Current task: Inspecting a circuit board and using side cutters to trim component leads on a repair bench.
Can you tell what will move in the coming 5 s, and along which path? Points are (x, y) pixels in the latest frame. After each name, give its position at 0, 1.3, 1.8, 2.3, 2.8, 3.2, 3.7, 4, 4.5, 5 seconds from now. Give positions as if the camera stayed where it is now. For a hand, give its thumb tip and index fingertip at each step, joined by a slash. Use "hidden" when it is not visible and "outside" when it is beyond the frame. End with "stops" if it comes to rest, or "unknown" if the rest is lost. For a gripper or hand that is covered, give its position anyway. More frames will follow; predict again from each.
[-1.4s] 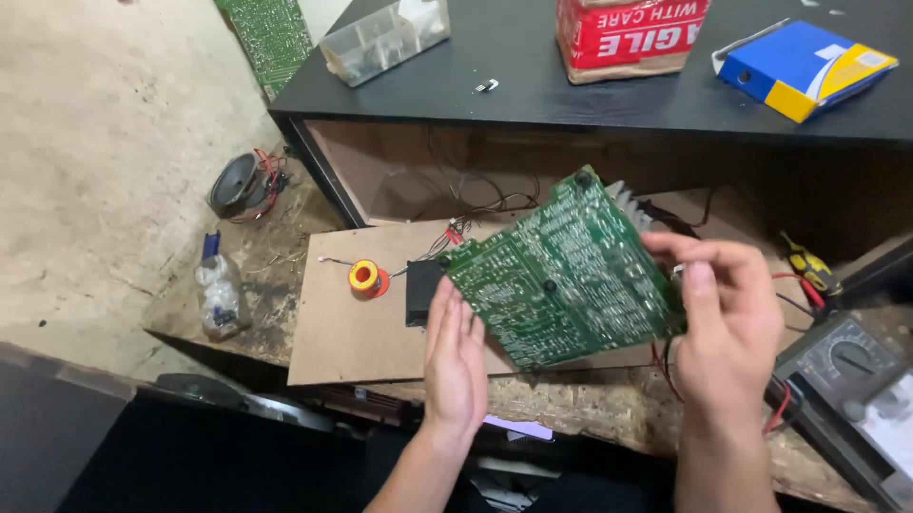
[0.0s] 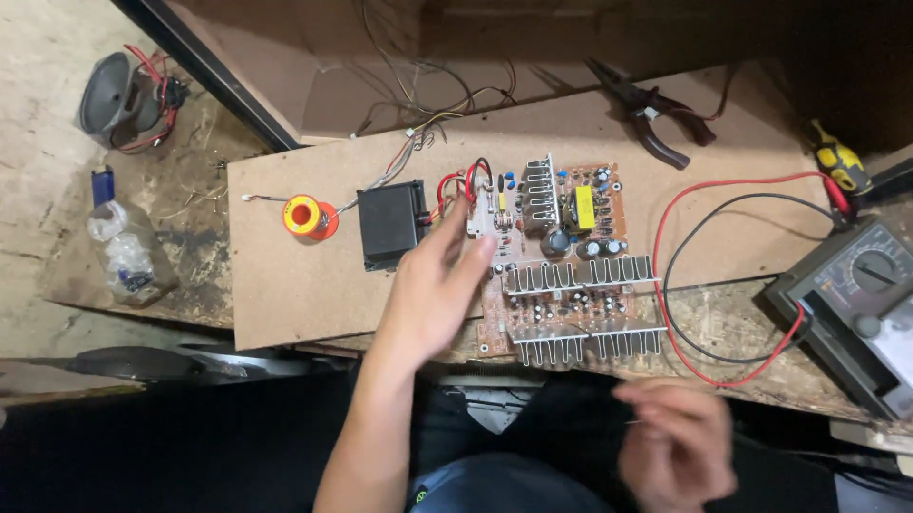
circuit board with heat sinks: (568, 268) (619, 271) (579, 234) (576, 230) (642, 227) (625, 247) (631, 246) (631, 229) (637, 227) (626, 224)
red and black wire bundle with connectors: (462, 185) hidden hidden (466, 274) (488, 237) (489, 236) (478, 226) (474, 229) (477, 225) (465, 221)
left hand: (493, 237)/(461, 197) (503, 186)/(511, 202) (478, 214)/(482, 218) (440, 189)/(448, 189) (453, 230)/(459, 234) (459, 220)/(469, 220) (531, 301)/(529, 293) (535, 292)/(529, 290) stops
right hand: (652, 420)/(645, 408) (756, 277)/(721, 243) (704, 159)/(650, 149) (637, 239)/(706, 146) (709, 254)/(857, 186) (684, 246)/(807, 198) (525, 220)/(525, 192) (521, 214)/(516, 202) (518, 210)/(520, 199) (502, 245)/(538, 232)

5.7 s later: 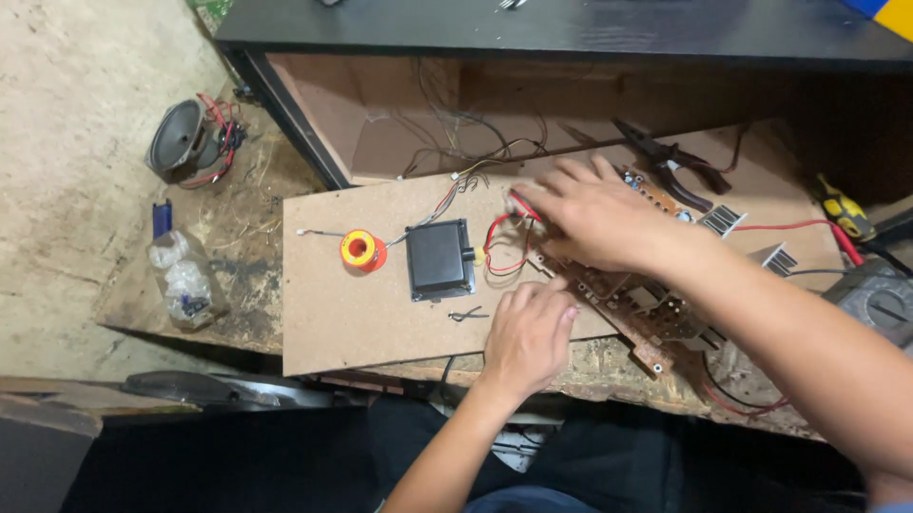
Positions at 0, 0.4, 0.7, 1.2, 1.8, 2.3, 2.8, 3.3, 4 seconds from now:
circuit board with heat sinks: (659, 278) (661, 259) (654, 253) (605, 276) (577, 238) stops
long-nose pliers with dark handles: (666, 157) (666, 157) (666, 157) (666, 157) (662, 159) (719, 142) (854, 164) (754, 367) (699, 385)
red and black wire bundle with connectors: (509, 232) (491, 166) (445, 183) (477, 181) stops
short thin wire lead: hidden hidden hidden hidden hidden hidden (563, 325) (612, 334) (606, 336)
left hand: (572, 310)/(570, 310) (533, 224)/(537, 231) (493, 195)/(499, 205) (446, 209)/(452, 206) (446, 297)/(446, 294) (512, 320)/(505, 313) (565, 336)/(561, 332) (608, 345)/(600, 323) (604, 339)/(605, 318)
right hand: (547, 252)/(521, 193) (634, 328)/(679, 265) (608, 296)/(648, 265) (658, 290)/(652, 271) (695, 143)/(693, 130) (728, 154)/(748, 152) (843, 203)/(839, 203) (754, 402)/(730, 403) (712, 427)/(718, 406)

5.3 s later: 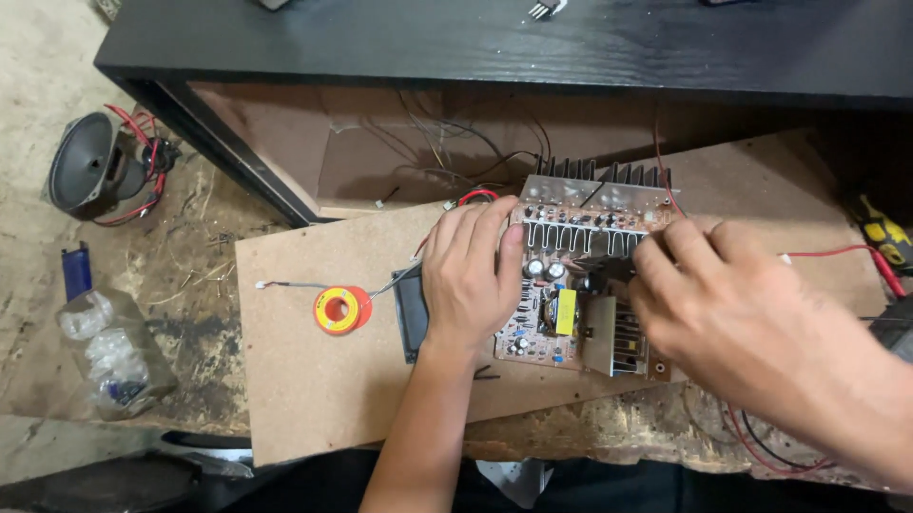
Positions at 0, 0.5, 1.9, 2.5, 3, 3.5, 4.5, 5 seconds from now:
circuit board with heat sinks: (588, 278) (586, 276) (583, 270) (580, 267) (589, 278) (599, 281) (644, 277) (650, 326)
long-nose pliers with dark handles: (622, 266) (603, 269) (609, 266) (601, 262) (744, 263) (818, 313) (834, 305) (800, 339)
left hand: (513, 229)/(514, 202) (504, 229)/(518, 207) (491, 231)/(500, 205) (477, 226)/(498, 200) (495, 242)/(511, 214) (652, 364)/(599, 274) (676, 248)/(625, 212) (732, 384)/(696, 334)
right hand: (676, 306)/(686, 293) (657, 296)/(675, 305) (638, 279)/(656, 292) (636, 305)/(655, 293) (752, 301)/(788, 284) (811, 350)/(819, 338) (821, 348)/(840, 327) (824, 409)/(793, 360)

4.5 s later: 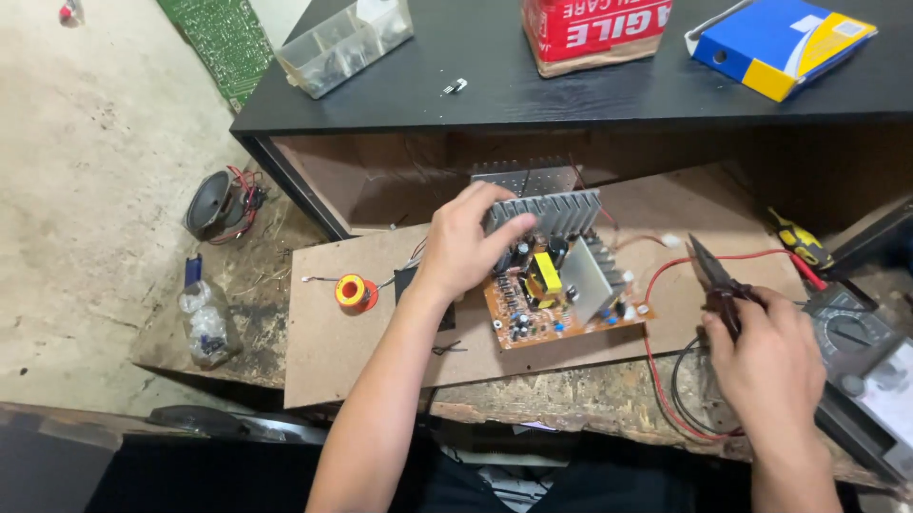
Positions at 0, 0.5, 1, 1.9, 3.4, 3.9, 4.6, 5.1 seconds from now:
circuit board with heat sinks: (556, 259) (572, 301) (575, 356) (542, 327) (459, 284) (399, 238) (555, 283) (566, 260)
long-nose pliers with dark handles: (720, 285) (692, 311) (692, 311) (692, 311) (692, 311) (715, 269) (715, 262) (721, 264)
left hand: (530, 216)/(515, 203) (554, 293)/(532, 262) (523, 349)/(500, 325) (504, 315)/(494, 291) (407, 274)/(411, 259) (365, 240)/(383, 244) (549, 259)/(526, 238) (560, 241)/(545, 222)
right hand: (710, 319)/(732, 305) (689, 353)/(677, 323) (697, 400)/(706, 375) (852, 347)/(840, 322) (734, 304)/(725, 280) (689, 322)/(656, 277) (654, 321)/(649, 300) (708, 350)/(726, 283)

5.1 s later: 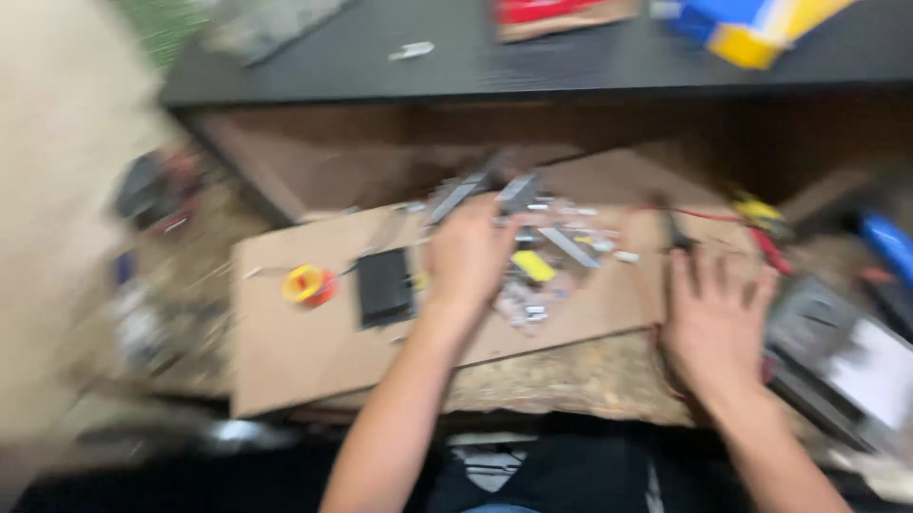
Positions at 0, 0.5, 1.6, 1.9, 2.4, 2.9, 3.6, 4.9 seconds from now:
circuit board with heat sinks: (525, 239) (517, 240) (513, 244) (516, 245) (516, 247) (510, 244) (503, 244) (558, 218)
long-nose pliers with dark handles: (676, 235) (676, 261) (648, 264) (650, 264) (659, 264) (675, 267) (738, 272) (593, 331)
left hand: (518, 219)/(501, 200) (511, 221)/(492, 202) (511, 219)/(474, 201) (510, 221)/(480, 202) (490, 254)/(471, 207) (505, 294)/(487, 253) (490, 276)/(438, 237) (484, 242)/(474, 222)
right hand: (665, 320)/(681, 254) (804, 315)/(834, 289) (665, 331)/(658, 305) (660, 308)/(679, 288) (665, 309)/(678, 299) (682, 308)/(696, 308) (747, 322)/(752, 312) (590, 378)/(594, 345)

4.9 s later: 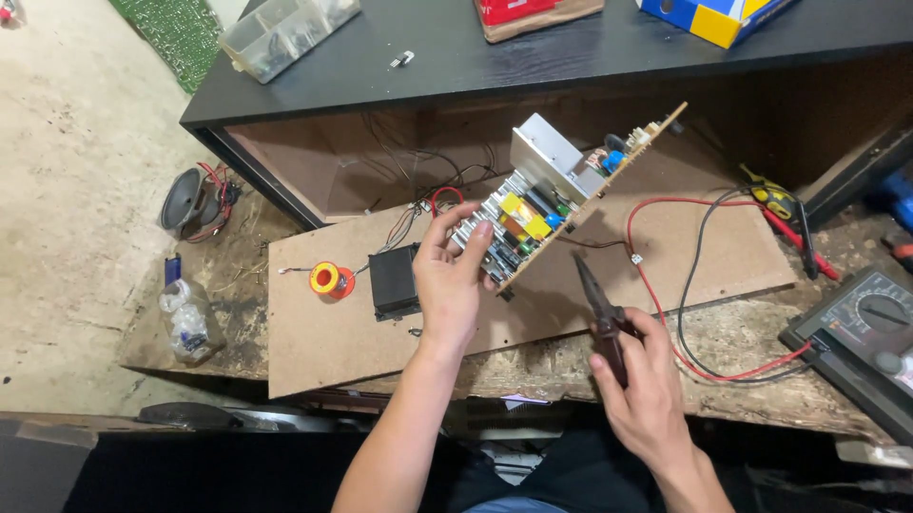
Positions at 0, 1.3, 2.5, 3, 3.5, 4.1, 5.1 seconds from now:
circuit board with heat sinks: (559, 202) (531, 216) (526, 248) (519, 244) (520, 245) (518, 253) (517, 254)
long-nose pliers with dark handles: (605, 316) (641, 270) hidden hidden hidden hidden hidden
left hand: (488, 226)/(480, 209) (488, 273)/(488, 259) (503, 301)/(517, 301) (502, 303)/(520, 309) (508, 314)/(527, 313) (500, 320)/(520, 314) (467, 276)/(473, 326)
right hand: (597, 360)/(603, 328) (622, 300)/(646, 277) (603, 269)/(625, 229) (599, 252)/(617, 222) (601, 252)/(617, 220) (599, 261)/(613, 227) (599, 265)/(614, 230)

